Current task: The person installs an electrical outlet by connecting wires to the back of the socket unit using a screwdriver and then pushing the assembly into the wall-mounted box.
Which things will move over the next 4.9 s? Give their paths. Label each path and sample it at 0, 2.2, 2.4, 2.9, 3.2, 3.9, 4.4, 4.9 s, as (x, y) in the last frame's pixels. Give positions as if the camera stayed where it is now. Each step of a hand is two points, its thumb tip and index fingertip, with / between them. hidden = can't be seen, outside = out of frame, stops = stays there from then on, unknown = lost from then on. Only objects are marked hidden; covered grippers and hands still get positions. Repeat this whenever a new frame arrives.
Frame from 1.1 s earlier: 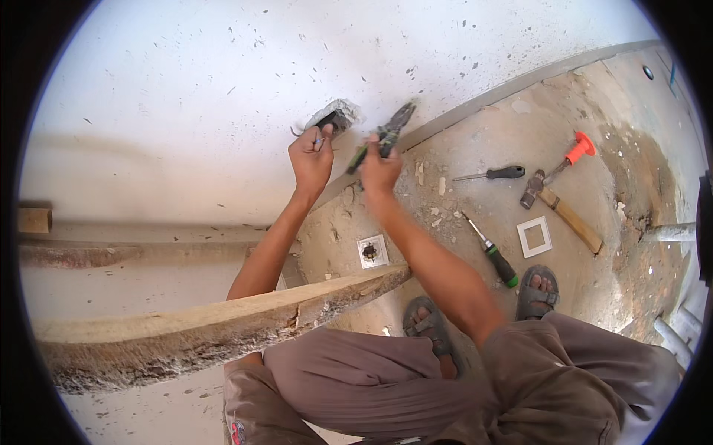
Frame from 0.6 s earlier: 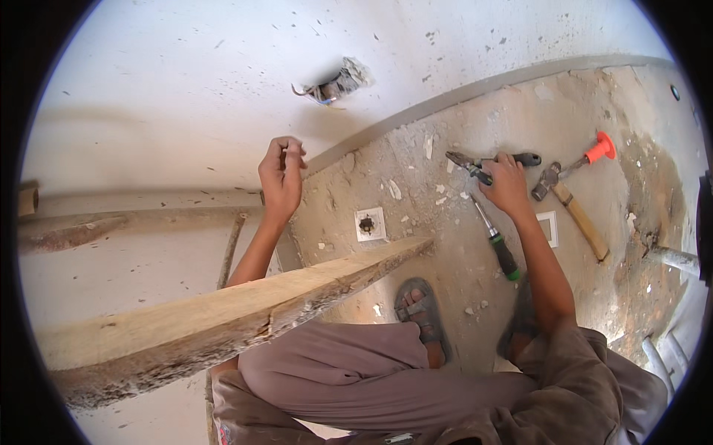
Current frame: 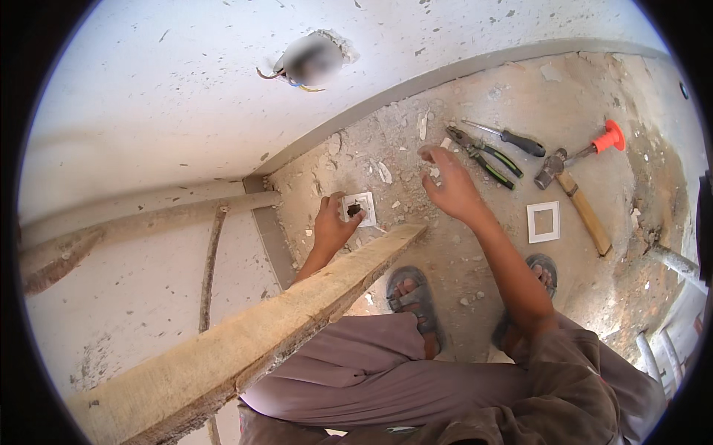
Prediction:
white socket unit: (358, 209) (282, 163) (285, 165) (285, 150) (283, 152) (251, 150) (240, 144) (246, 133)
left hand: (362, 213)/(342, 195) (256, 149)/(283, 136) (270, 142)/(297, 126) (284, 140)/(295, 129) (281, 139)/(294, 128) (226, 136)/(270, 110) (214, 129)/(261, 104) (212, 136)/(253, 107)
right hand: (425, 174)/(424, 154) (335, 87)/(328, 80) (318, 93)/(315, 84) (298, 100)/(308, 98) (322, 95)/(323, 88) (277, 77)/(278, 72) (286, 78)/(283, 71) (293, 81)/(288, 71)

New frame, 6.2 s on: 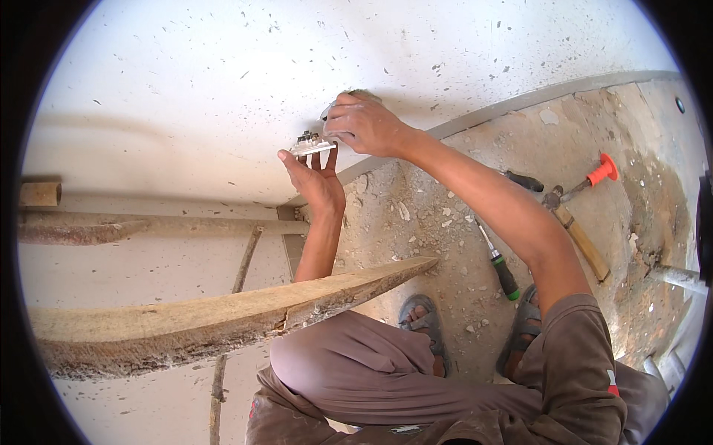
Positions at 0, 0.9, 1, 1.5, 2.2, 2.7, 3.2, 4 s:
white socket unit: (312, 145) (308, 176) (307, 178) (308, 175) (314, 173) (314, 176) (328, 187) (337, 196)
black-handled screwdriver: (519, 180) (519, 180) (519, 180) (519, 180) (519, 180) (519, 180) (519, 180) (461, 131)
left hand: (278, 153)/(294, 140) (267, 177)/(306, 151) (267, 177)/(307, 151) (267, 178)/(308, 153) (273, 172)/(318, 149) (277, 171)/(322, 152) (292, 175)/(331, 161) (313, 189)/(341, 160)
right hand: (341, 135)/(329, 133) (325, 163)/(319, 158) (324, 168)/(318, 163) (325, 168)/(328, 165) (332, 168)/(329, 161) (332, 169)/(330, 164) (489, 157)/(486, 151) (485, 120)/(486, 100)

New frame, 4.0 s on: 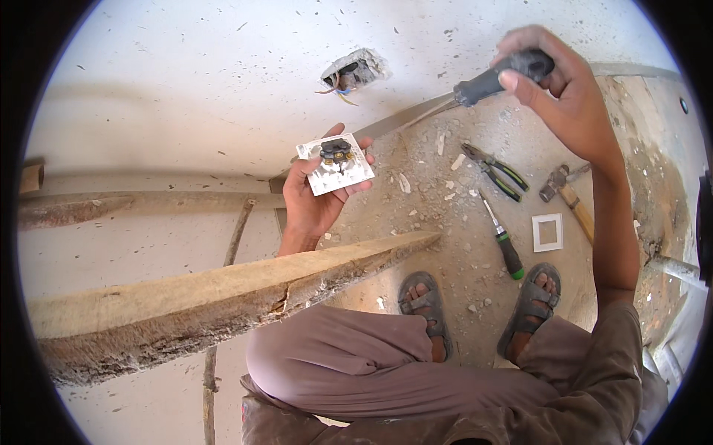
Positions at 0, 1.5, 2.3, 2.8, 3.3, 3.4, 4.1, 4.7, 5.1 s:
white socket unit: (335, 162) (371, 148) (388, 152) (390, 149) (394, 150) (394, 150) (402, 154) (407, 158) (410, 158)
black-handled screwdriver: (479, 89) (521, 152) stops
green and black ratchet screwdriver: (504, 240) (610, 146) (545, 90) (543, 85) (556, 81) (549, 82) (541, 90) (534, 93) (526, 93)
left hand: (309, 154)/(340, 125) (349, 134)/(392, 117) (372, 138)/(415, 127) (374, 137)/(416, 123) (378, 134)/(420, 124) (379, 135)/(417, 129) (393, 136)/(422, 145) (399, 137)/(424, 148) (406, 135)/(429, 150)
right hand: (502, 81)/(503, 62) (635, 170)/(637, 129) (595, 90)/(585, 49) (589, 71)/(576, 49) (596, 65)/(580, 45) (592, 61)/(568, 33) (575, 61)/(550, 17) (569, 63)/(547, 30) (561, 50)/(543, 27)

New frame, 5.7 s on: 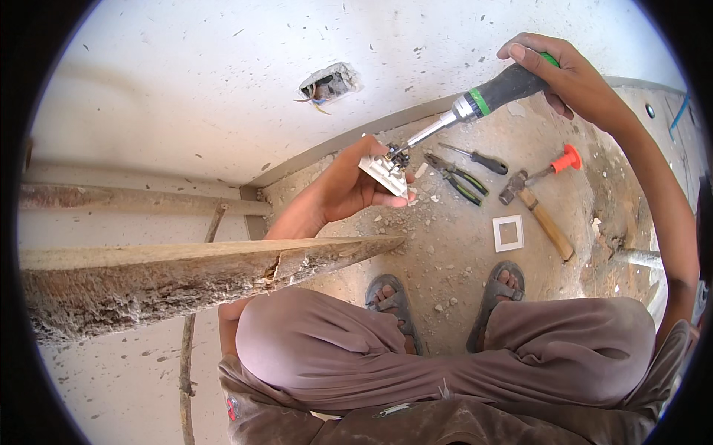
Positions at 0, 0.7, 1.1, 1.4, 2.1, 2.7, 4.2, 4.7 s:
white socket unit: (387, 171) (387, 160) (359, 151) (339, 152) (336, 153) (331, 154) (288, 125) (289, 122)
green and black ratchet screwdriver: (485, 98) (508, 64) (493, 190) (458, 224) stops
electrical wires: (313, 100) (313, 100) (313, 100) (313, 100) (313, 100) (313, 100) (300, 88) (306, 98)
left hand: (383, 146)/(401, 165) (378, 138)/(410, 154) (344, 128)/(373, 139) (325, 134)/(355, 142) (319, 133)/(353, 142) (317, 134)/(351, 136) (267, 122)/(285, 113) (270, 116)/(285, 110)
right hand: (512, 59)/(508, 56) (531, 6)/(528, 12) (475, 162)/(481, 150) (443, 202)/(450, 196) (425, 168)/(427, 158) (357, 151)/(344, 140) (313, 91)/(305, 88) (315, 101)/(307, 98)

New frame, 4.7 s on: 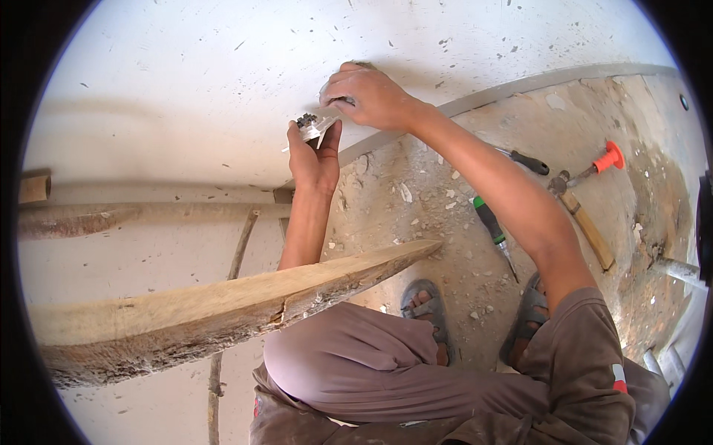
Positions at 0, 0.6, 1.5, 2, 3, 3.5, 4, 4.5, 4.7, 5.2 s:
white socket unit: (313, 127) (314, 123) (311, 122) (315, 124) (317, 125) (318, 127) (316, 123) (324, 123) (324, 122) (332, 126)
green and black ratchet screwdriver: (496, 233) (496, 233) (496, 233) (496, 233) (496, 233) (496, 233) (496, 233) (492, 227) (482, 154) (340, 20)
electrical wires: (326, 102) hidden hidden hidden hidden hidden (341, 99) stops
left hand: (292, 123)/(309, 115) (295, 114)/(313, 108) (297, 110)/(308, 108) (301, 112)/(308, 109) (303, 111)/(308, 110) (301, 117)/(311, 112) (296, 115)/(307, 115) (298, 120)/(316, 111) (301, 117)/(317, 110) (318, 123)/(320, 122)
right hand: (338, 104)/(329, 102) (336, 108)/(330, 109) (338, 110)/(326, 109) (339, 107)/(322, 109) (336, 109)/(326, 110) (335, 110)/(325, 111) (420, 161)/(419, 146) (478, 219)/(475, 190) (475, 129)/(473, 98) outside

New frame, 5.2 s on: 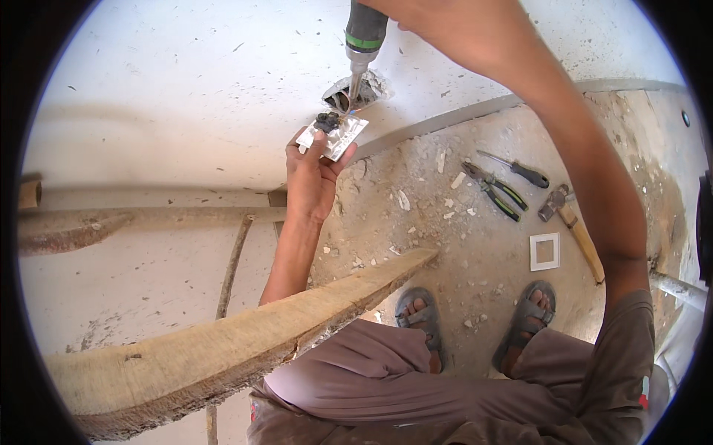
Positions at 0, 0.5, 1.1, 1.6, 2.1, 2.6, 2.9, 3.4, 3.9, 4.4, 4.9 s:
green and black ratchet screwdriver: (364, 36) (363, 42) (365, 45) (357, 45) (358, 43) (356, 43) (349, 42) (351, 46) (366, 46) (350, 61) (361, 58)
left hand: (318, 131)/(320, 128) (315, 133)/(321, 124) (322, 135)/(326, 124) (323, 135)/(326, 122) (322, 136)/(325, 123) (322, 135)/(325, 122) (319, 135)/(320, 121) (319, 136)/(320, 121) (324, 135)/(323, 118) stops
right hand: outside outside outside outside outside (305, 3)/outside (298, 5)/outside (301, 14)/outside (316, 28)/(312, 20) (333, 42)/(329, 28) (330, 26)/(337, 19)

